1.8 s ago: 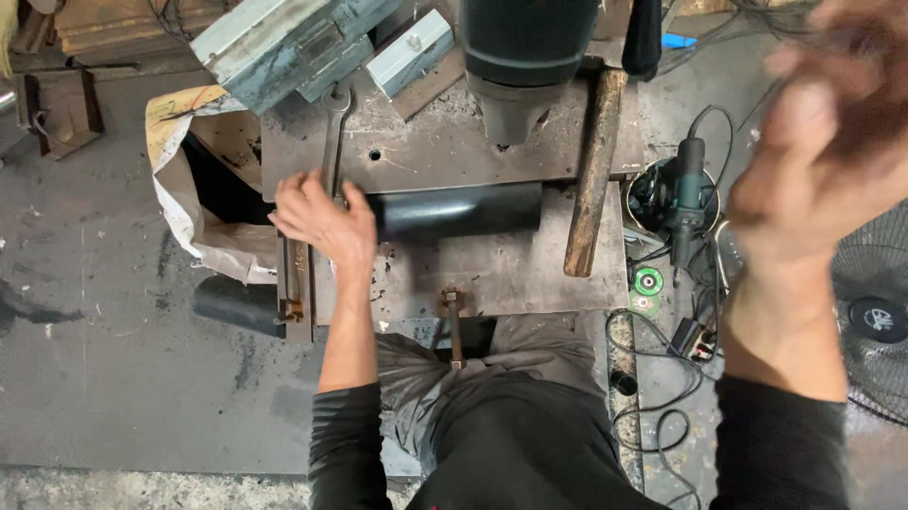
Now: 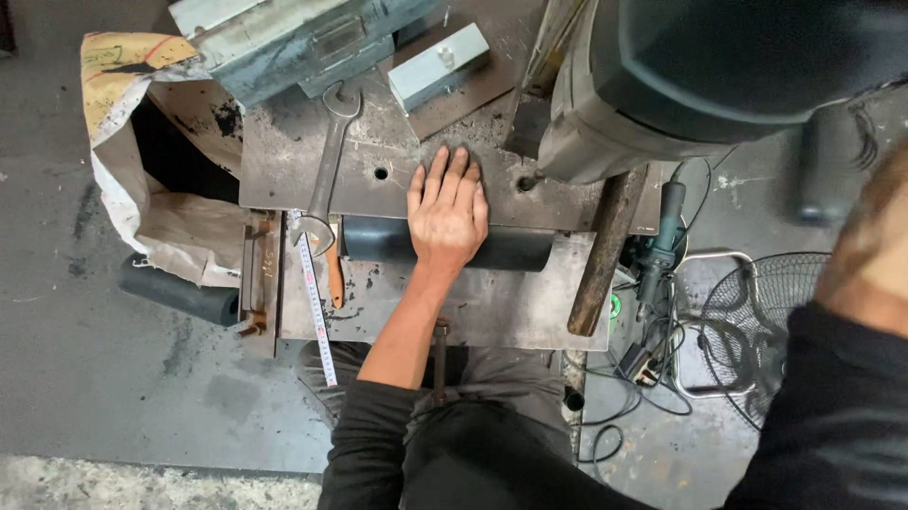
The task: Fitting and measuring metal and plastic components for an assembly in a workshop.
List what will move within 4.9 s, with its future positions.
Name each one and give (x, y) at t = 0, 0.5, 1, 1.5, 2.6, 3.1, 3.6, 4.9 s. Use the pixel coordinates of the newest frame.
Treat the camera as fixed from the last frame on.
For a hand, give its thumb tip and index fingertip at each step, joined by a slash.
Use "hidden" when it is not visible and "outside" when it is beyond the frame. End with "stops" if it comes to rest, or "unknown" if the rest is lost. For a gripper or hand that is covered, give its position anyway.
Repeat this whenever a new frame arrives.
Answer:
rusty metal jig with pins and handle: (261, 283) (261, 283) (261, 283) (261, 283) (261, 283) (261, 283) (261, 283) (244, 252)
wooden-handled hammer: (607, 241) (607, 241) (607, 241) (609, 222) (883, 203) outside hidden hidden
drill feed lever with black grips: hidden (712, 149) (704, 119) (697, 91) (698, 100) (729, 97) (748, 162) (748, 162)
left hand: (477, 189)/(473, 169) (473, 187)/(470, 168) (473, 207)/(470, 191) (628, 258)/(609, 215) (683, 122)/(683, 139) (710, 115)/(701, 135) (669, 183)/(675, 189) (237, 271)/(213, 272)

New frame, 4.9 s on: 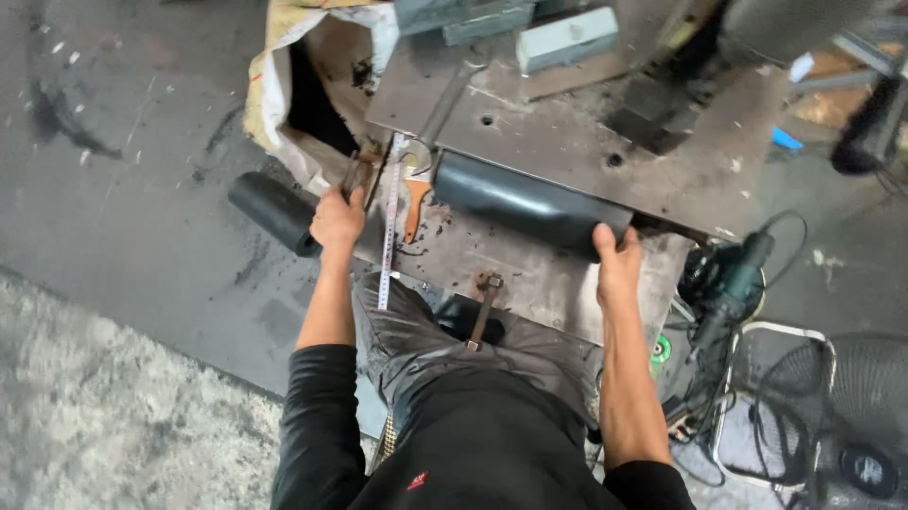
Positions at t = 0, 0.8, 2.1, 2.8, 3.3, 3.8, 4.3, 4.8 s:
black rubber fender block: (528, 203) (635, 281) (790, 336) (790, 336) (790, 336) (790, 336) (697, 323) (734, 303)
rusty metal jig with pins and handle: (362, 181) (294, 189) (733, 280) (715, 269) (680, 264) (654, 262) (579, 321) (588, 336)
left hand: (356, 190)/(336, 187) (275, 213)/(273, 207) (750, 287)/(737, 255) (713, 259)/(703, 242) (710, 261)/(699, 238) (678, 266)/(666, 247) (537, 208)/(519, 209) (564, 223)/(559, 212)
right hand: (600, 233)/(610, 217) (645, 311)/(713, 293) (788, 345)/(854, 315) (770, 335)/(830, 294) (754, 316)/(791, 288) (717, 315)/(737, 295) (699, 373)/(680, 357) (716, 387)/(707, 363)

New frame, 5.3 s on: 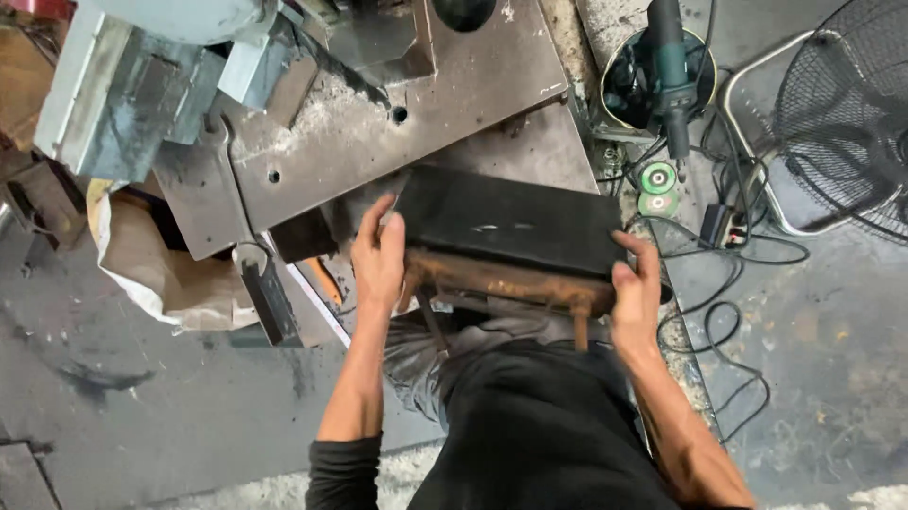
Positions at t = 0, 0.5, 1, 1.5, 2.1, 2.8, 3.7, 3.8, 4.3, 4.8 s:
black rubber fender block: (511, 229) (538, 274) (547, 256) (555, 248) (529, 257) (522, 260) (537, 272) (537, 273) (542, 272) (549, 279)
rusty metal jig with pins and handle: (505, 285) (521, 346) (519, 340) (525, 335) (526, 328) (540, 333) (542, 346) (543, 348) (542, 355) (540, 359)
left hand: (397, 219)/(389, 198) (439, 282)/(403, 237) (464, 267)/(450, 231) (473, 264)/(456, 235) (439, 268)/(431, 255) (426, 317)/(423, 268) (434, 318)/(426, 283) (447, 317)/(427, 280) (463, 292)/(439, 260) (473, 277)/(470, 262)
right hand: (620, 270)/(618, 236) (615, 310)/(667, 263) (605, 329)/(655, 278) (614, 323)/(644, 277) (632, 291)/(649, 256) (708, 298)/(659, 248) (664, 298)/(658, 264) (654, 301)/(659, 265) (654, 316)/(661, 288) (647, 317)/(649, 292)

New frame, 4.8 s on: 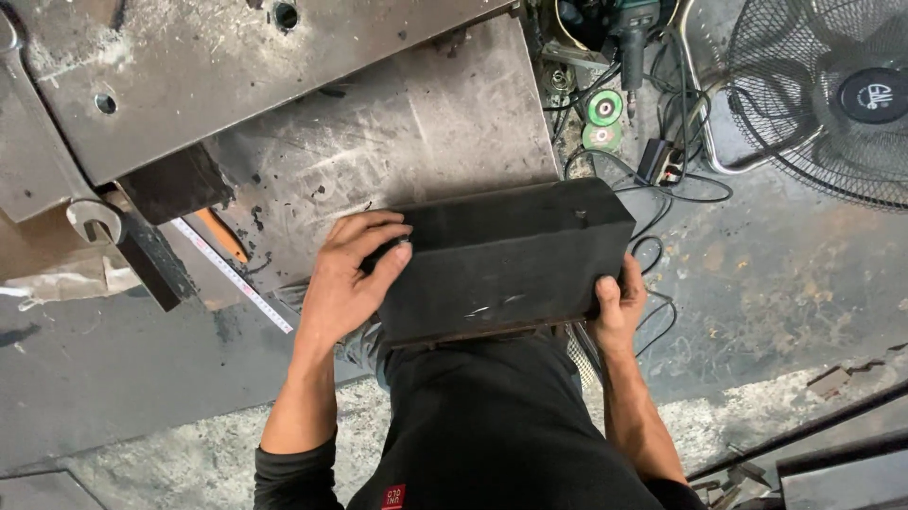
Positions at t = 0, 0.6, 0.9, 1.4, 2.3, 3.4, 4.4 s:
black rubber fender block: (499, 261) (490, 200) (463, 199) (431, 199) (512, 197) (463, 123) (491, 142)
rusty metal jig with pins and handle: (490, 336) (486, 284) (482, 265) (459, 169) (569, 250) (591, 296) (222, 414)
left hand: (409, 250)/(406, 230) (283, 314)/(312, 303) (421, 306)/(423, 272) (457, 231)/(472, 205) (519, 233)/(443, 121) (566, 116)/(495, 40) (365, 475)/(314, 460)
right hand: (605, 281)/(608, 250) (622, 216)/(625, 185) (624, 234)/(625, 195) (434, 201)/(466, 191) (646, 225)/(605, 255) (627, 281)/(630, 327) outside

